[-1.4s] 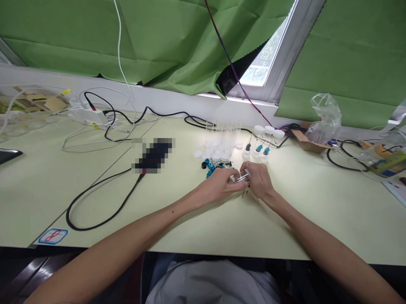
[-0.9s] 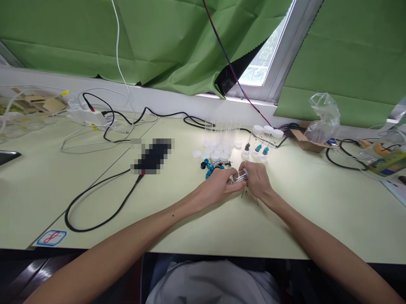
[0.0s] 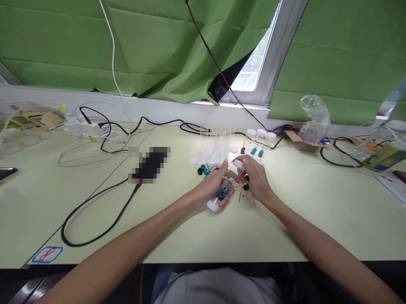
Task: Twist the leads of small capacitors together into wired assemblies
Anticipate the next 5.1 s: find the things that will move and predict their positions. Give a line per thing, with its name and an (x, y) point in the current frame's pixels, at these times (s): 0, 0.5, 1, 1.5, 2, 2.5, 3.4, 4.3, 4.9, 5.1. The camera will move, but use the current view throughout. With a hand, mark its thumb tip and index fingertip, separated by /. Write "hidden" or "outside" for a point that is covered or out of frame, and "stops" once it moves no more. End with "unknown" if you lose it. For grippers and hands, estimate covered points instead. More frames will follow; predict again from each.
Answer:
clear tube with white caps and a blue part inside: (226, 186) (227, 170) (244, 158) (257, 153) (255, 153) (255, 153) (258, 143) stops
left hand: (229, 159)/(239, 183) (222, 159)/(227, 167) (216, 156)/(220, 162) (221, 161)/(225, 171) (226, 164)/(229, 177) (228, 166)/(231, 178) (231, 170)/(230, 182) (244, 197)/(236, 206) (247, 203)/(233, 212) (245, 202)/(232, 212)
right hand: (244, 160)/(234, 165) (225, 171)/(232, 151) (244, 157)/(254, 139) (253, 149)/(262, 137) (253, 151)/(259, 139) (252, 148)/(262, 135) (255, 151)/(265, 134) (234, 170)/(229, 169) (235, 146)/(232, 135) (230, 146)/(228, 130)

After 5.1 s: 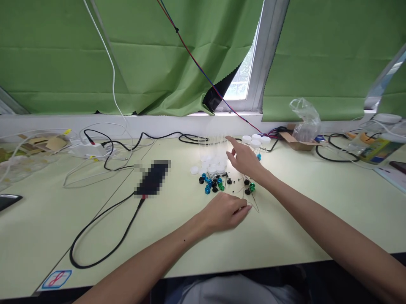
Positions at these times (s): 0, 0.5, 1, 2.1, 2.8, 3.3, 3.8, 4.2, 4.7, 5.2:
empty open clear tube: (229, 150) (230, 153) (229, 157) (225, 179) (227, 188) (225, 181) (225, 180) (225, 180) (194, 166) (194, 166)
left hand: (249, 207)/(237, 218) (249, 209)/(237, 220) (249, 211)/(238, 220) (233, 183)/(229, 175) (238, 184)/(230, 178) (233, 182)/(225, 178) (235, 181)/(225, 171) (233, 181)/(226, 179) (198, 166)/(194, 163) (202, 168)/(195, 160)
right hand: (229, 152)/(225, 138) (228, 150)/(227, 149) (229, 148)/(229, 151) (231, 169)/(235, 177) (251, 159)/(247, 166) (243, 166)/(247, 172) (245, 174)/(253, 180) (244, 181)/(253, 185) (244, 183)/(253, 186) (245, 182)/(250, 183)

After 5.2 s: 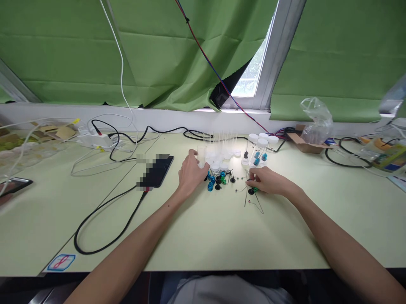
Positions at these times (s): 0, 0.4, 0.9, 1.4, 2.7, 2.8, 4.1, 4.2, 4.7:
small shiny green part: (255, 188) (255, 188) (251, 182) (238, 182) (233, 173) (233, 173) (227, 169) stops
left hand: (206, 164)/(199, 156) (206, 161)/(197, 153) (203, 152)/(194, 146) (239, 187)/(240, 182) (236, 176)/(233, 175) (237, 176)/(233, 175) (231, 171)/(228, 171) stops
right hand: (248, 181)/(254, 183) (248, 181)/(253, 182) (246, 174)/(253, 177) (236, 174)/(240, 179) (236, 169)/(236, 180) (236, 169)/(236, 180) (243, 187)/(239, 188) (245, 189)/(239, 189) (242, 189)/(241, 192)

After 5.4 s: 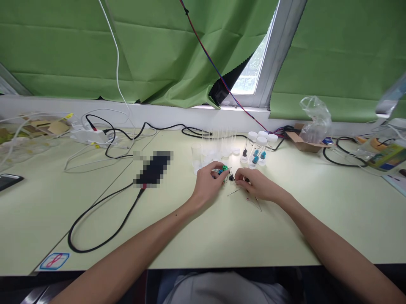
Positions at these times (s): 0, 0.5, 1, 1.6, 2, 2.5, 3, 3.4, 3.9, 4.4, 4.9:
small shiny green part: (225, 168) (225, 168) (225, 168) (228, 171) (229, 173) stops
thin bent wire with bead tip: (233, 192) (231, 194) (230, 193) (234, 184) (236, 178) (237, 181) (237, 182) (238, 182) (240, 173) (239, 167) (239, 168)
left hand: (230, 170)/(227, 170) (229, 170)/(227, 171) (230, 170)/(226, 171) (230, 173)/(229, 173) (231, 176)/(231, 173) (232, 178)/(232, 173) (231, 178)/(232, 173) (230, 178)/(232, 174) (232, 178)/(233, 174) (237, 178)/(234, 175) (234, 177)/(233, 172)
right hand: (238, 181)/(239, 184) (238, 184)/(231, 186) (236, 186)/(234, 191) (239, 181)/(240, 182) (246, 173)/(247, 176) (244, 173)/(245, 177) (243, 172)/(244, 176) (244, 172)/(245, 175) (246, 163)/(246, 167) (245, 164)/(247, 168) (245, 164)/(250, 170)

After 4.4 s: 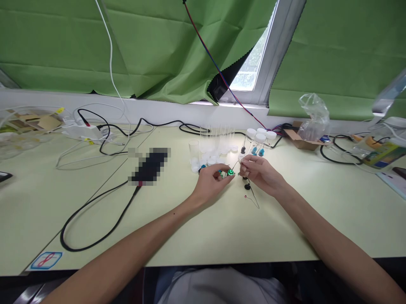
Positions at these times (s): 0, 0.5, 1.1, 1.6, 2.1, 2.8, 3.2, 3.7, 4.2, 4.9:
small shiny green part: (231, 172) (229, 171) (227, 169) (226, 168) (226, 168) (222, 162) (224, 165) (226, 167) stops
thin bent wire with bead tip: (237, 164) (236, 165) (236, 167) (235, 167) (235, 167) (245, 201) (245, 201) (243, 202) (243, 202) (247, 211)
left hand: (234, 176)/(232, 172) (231, 174)/(230, 170) (230, 173)/(230, 169) (229, 172)/(229, 169) (227, 172)/(228, 168) (226, 166)/(224, 165) (228, 168)/(225, 166) (229, 170)/(227, 168) stops
right hand: (243, 161)/(245, 166) (243, 162)/(247, 168) (242, 163)/(249, 169) (242, 163)/(249, 168) (242, 163)/(247, 165) (237, 181)/(239, 182) (258, 207)/(252, 202) (261, 214)/(253, 213) (260, 214)/(255, 212) (249, 199)/(248, 198)

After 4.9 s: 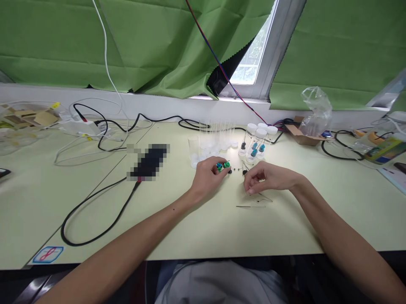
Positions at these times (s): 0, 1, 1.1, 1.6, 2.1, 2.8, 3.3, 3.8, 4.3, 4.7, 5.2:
small shiny green part: (226, 165) (228, 166) (228, 167) (228, 167) (229, 168) (230, 169) (229, 168) (224, 161) (222, 161) (222, 160) (220, 158)
thin bent wire with bead tip: (246, 206) (247, 208) (247, 207) (248, 206) (241, 163) (239, 162) (237, 159) (222, 147) (228, 149) (228, 147) (222, 143)
left hand: (230, 168)/(228, 165) (230, 170)/(229, 166) (230, 170)/(229, 166) (229, 170)/(229, 166) (230, 172)/(231, 168) (232, 172)/(231, 168) (233, 171)/(230, 168) (230, 163)/(225, 163) (225, 164)/(223, 164) (226, 163)/(223, 163) (225, 160)/(222, 162)
right hand: (249, 195)/(248, 194) (259, 204)/(257, 201) (259, 205)/(257, 202) (256, 199)/(256, 199) (250, 160)/(251, 164) (247, 161)/(249, 164) (245, 158)/(247, 164) (246, 152)/(239, 163) (246, 152)/(239, 163) (247, 149)/(238, 161) (239, 159)/(246, 166)

